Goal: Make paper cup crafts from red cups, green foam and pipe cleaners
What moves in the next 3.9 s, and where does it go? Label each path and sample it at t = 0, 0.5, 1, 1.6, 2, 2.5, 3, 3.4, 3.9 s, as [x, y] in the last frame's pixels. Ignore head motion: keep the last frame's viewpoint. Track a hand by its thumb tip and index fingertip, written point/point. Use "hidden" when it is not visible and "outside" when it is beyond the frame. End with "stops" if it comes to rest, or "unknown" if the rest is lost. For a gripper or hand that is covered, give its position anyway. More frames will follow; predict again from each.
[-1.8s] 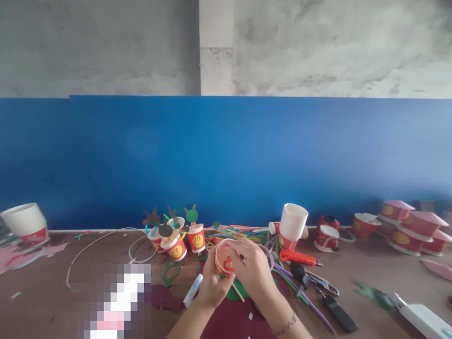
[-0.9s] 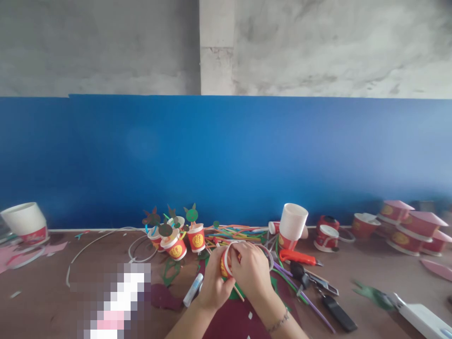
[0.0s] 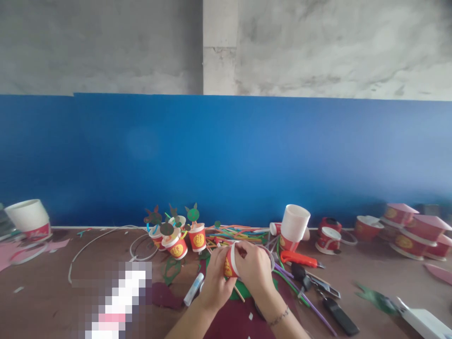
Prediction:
red paper cup with pink and red stems attached: [231, 262] [233, 264] [239, 261] [233, 254] [234, 257] [239, 264] [238, 263] [229, 253] [231, 254]
left hand: [229, 273]/[230, 248] [232, 276]/[231, 249] [248, 284]/[240, 248] [248, 273]/[235, 242] [244, 270]/[231, 241] [247, 282]/[244, 251] [246, 284]/[242, 245] [238, 272]/[235, 242] [241, 276]/[238, 243]
right hand: [237, 249]/[233, 255] [239, 254]/[236, 250] [244, 236]/[239, 246] [241, 235]/[241, 240] [251, 228]/[248, 230] [247, 254]/[237, 258] [241, 245]/[235, 250] [247, 232]/[240, 235] [254, 226]/[249, 229]

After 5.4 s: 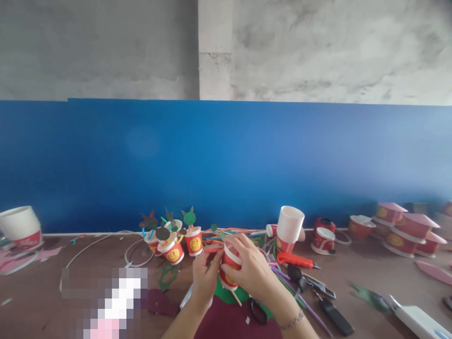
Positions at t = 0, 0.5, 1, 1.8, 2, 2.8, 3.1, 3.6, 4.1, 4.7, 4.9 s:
red paper cup with pink and red stems attached: [231, 265] [236, 256] [230, 262] [225, 256] [222, 252] [233, 274] stops
left hand: [223, 251]/[225, 249] [235, 267]/[227, 242] [243, 276]/[231, 247] [234, 265]/[221, 245] [231, 263]/[218, 244] [232, 265]/[238, 254] [234, 271]/[234, 254] [248, 299]/[240, 255] [243, 287]/[238, 251] [243, 289]/[237, 255] [245, 289]/[240, 255]
right hand: [230, 265]/[221, 241] [237, 261]/[227, 234] [240, 253]/[234, 254] [246, 239]/[240, 240] [239, 242]/[247, 264] [235, 252]/[233, 250] [228, 260]/[232, 272] [233, 262]/[230, 269] [235, 267]/[234, 275] [233, 269]/[226, 275] [233, 268]/[228, 276]

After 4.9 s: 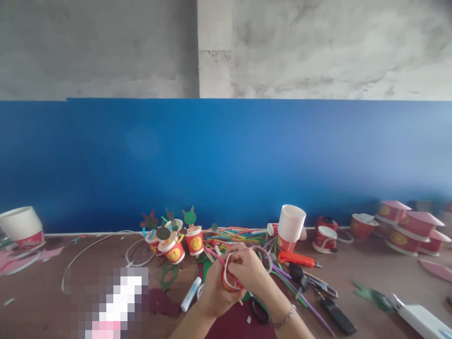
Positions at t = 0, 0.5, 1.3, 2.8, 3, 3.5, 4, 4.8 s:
red paper cup with pink and red stems attached: [232, 273] [226, 260] [220, 253] [240, 266] [241, 265] [237, 280] [237, 280] [231, 291]
left hand: [246, 289]/[241, 255] [242, 273]/[231, 248] [227, 257]/[215, 242] [233, 267]/[233, 247] [214, 242]/[218, 233] [234, 256]/[232, 262] [230, 256]/[232, 258] [229, 255]/[228, 263]
right hand: [233, 268]/[229, 276] [230, 261]/[223, 254] [241, 242]/[237, 247] [246, 243]/[241, 246] [247, 243]/[242, 245] [240, 257]/[234, 263] [236, 258]/[236, 265] [236, 264]/[238, 272]

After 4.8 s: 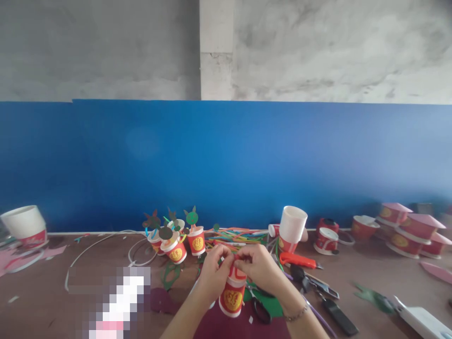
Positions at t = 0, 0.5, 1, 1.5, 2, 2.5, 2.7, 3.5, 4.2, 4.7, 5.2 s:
red paper cup with pink and red stems attached: [234, 291] [231, 292] [236, 275] [239, 288] [242, 295] [242, 296] [240, 295] [244, 306] [237, 284] [232, 287] [232, 289]
left hand: [232, 255]/[231, 264] [237, 256]/[228, 264] [233, 250]/[230, 256] [237, 259]/[230, 271] [240, 261]/[235, 271] [239, 258]/[238, 267] [239, 258]/[242, 259] [238, 273]/[243, 280] [233, 262]/[234, 265] [237, 261]/[238, 258] [235, 255]/[235, 261]
right hand: [238, 264]/[240, 272] [238, 266]/[233, 268] [242, 253]/[243, 255] [246, 263]/[244, 263] [247, 267]/[243, 267] [247, 267]/[243, 268] [246, 267]/[243, 268] [238, 268]/[235, 255] [238, 262]/[236, 252] [237, 262]/[239, 249] [233, 263]/[235, 254]

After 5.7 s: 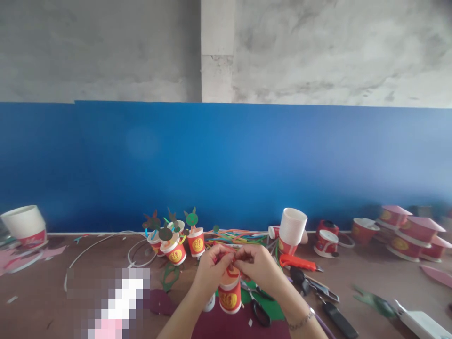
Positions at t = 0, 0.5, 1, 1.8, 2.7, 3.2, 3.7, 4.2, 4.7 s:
red paper cup with pink and red stems attached: [230, 291] [228, 289] [230, 284] [228, 293] [230, 281] [234, 276] [234, 284] [235, 283] [237, 280]
left hand: [236, 252]/[233, 260] [236, 254]/[230, 262] [237, 252]/[231, 256] [223, 244]/[227, 242] [216, 241]/[227, 242] [233, 253]/[234, 256] [233, 262]/[235, 267] [235, 262]/[235, 269] [235, 261]/[236, 261]

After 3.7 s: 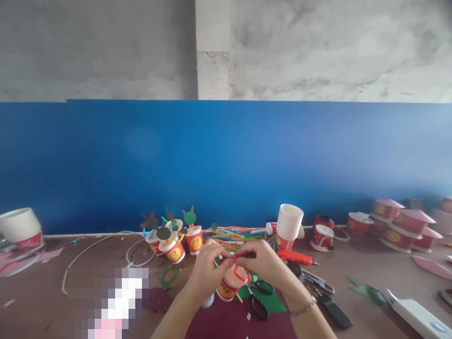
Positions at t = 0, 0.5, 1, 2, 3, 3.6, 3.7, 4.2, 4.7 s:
red paper cup with pink and red stems attached: [232, 281] [233, 280] [235, 276] [234, 283] [238, 289] [235, 296] [236, 294] [238, 298] [237, 278]
left hand: [231, 259]/[233, 264] [232, 259]/[233, 266] [233, 258]/[234, 258] [232, 248]/[237, 253] [232, 250]/[236, 261] [232, 254]/[230, 265] [232, 252]/[231, 261] [231, 250]/[229, 262] [215, 237]/[219, 257]
right hand: [236, 261]/[235, 264] [236, 257]/[234, 263] [239, 255]/[233, 260] [240, 246]/[238, 250] [242, 253]/[238, 257] [238, 256]/[232, 259] [239, 254]/[233, 258] [238, 255]/[231, 257] [240, 247]/[238, 247]

